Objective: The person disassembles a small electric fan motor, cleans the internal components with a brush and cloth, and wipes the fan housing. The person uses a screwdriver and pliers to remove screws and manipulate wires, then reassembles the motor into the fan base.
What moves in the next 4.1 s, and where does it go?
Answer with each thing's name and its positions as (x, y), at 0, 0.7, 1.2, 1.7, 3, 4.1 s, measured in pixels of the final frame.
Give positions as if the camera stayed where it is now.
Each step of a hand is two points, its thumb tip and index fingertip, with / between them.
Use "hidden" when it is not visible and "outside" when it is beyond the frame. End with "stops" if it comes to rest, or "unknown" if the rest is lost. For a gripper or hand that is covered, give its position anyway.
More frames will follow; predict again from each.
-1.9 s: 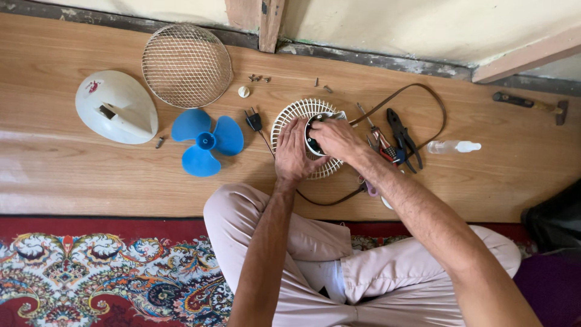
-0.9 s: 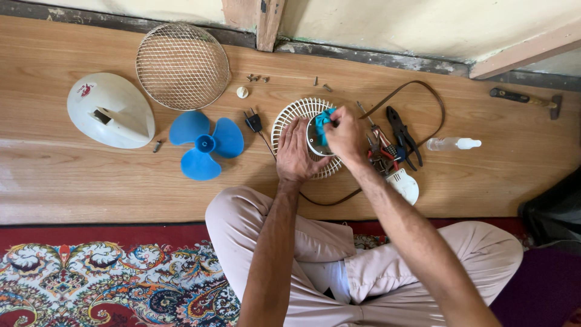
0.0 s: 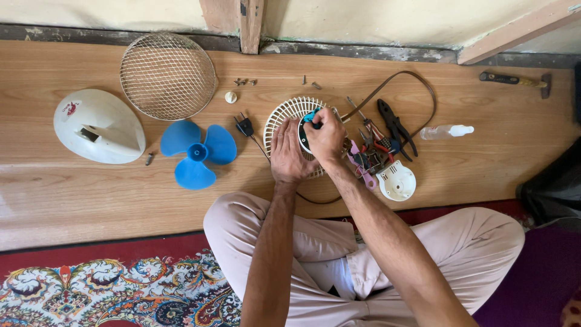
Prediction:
teal cleaning cloth: (311, 118) (309, 117) (315, 118) (314, 116) (308, 122) (308, 132)
right hand: (309, 121)/(316, 121) (309, 123)/(313, 121) (316, 117)/(321, 117) (318, 140)/(314, 137) (310, 141)/(304, 133) (318, 150)/(321, 150)

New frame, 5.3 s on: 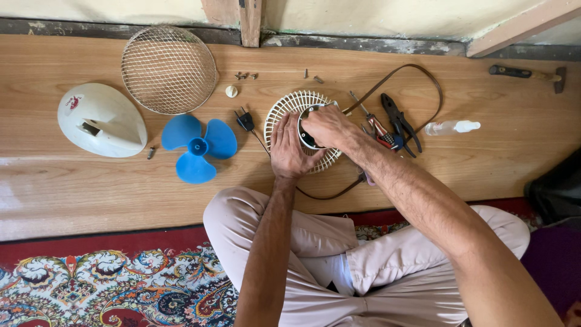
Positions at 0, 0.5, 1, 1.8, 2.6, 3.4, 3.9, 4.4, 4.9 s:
teal cleaning cloth: (312, 111) (311, 120) (306, 119) hidden (265, 139) (307, 104) (308, 104) (307, 102) (313, 107)
right hand: (322, 133)/(321, 130) (321, 139)/(320, 139) (311, 120)/(313, 117) (305, 127)/(307, 123) (273, 127)/(271, 126) (317, 135)/(309, 124) (313, 132)/(308, 126) (312, 123)/(312, 123) (325, 121)/(325, 117)

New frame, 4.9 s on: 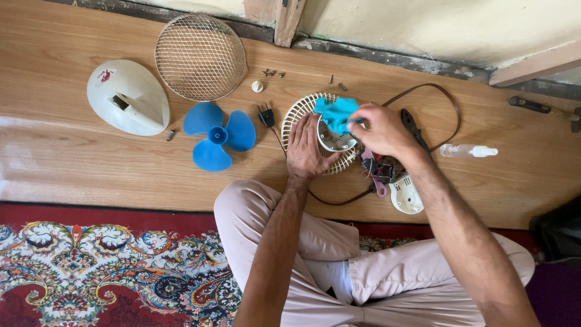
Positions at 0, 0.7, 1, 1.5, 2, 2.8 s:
right hand: (348, 129)/(348, 125) (335, 137)/(325, 123) (333, 128)/(326, 116) (328, 132)/(325, 120) (324, 129)/(321, 124) (348, 119)/(346, 111)

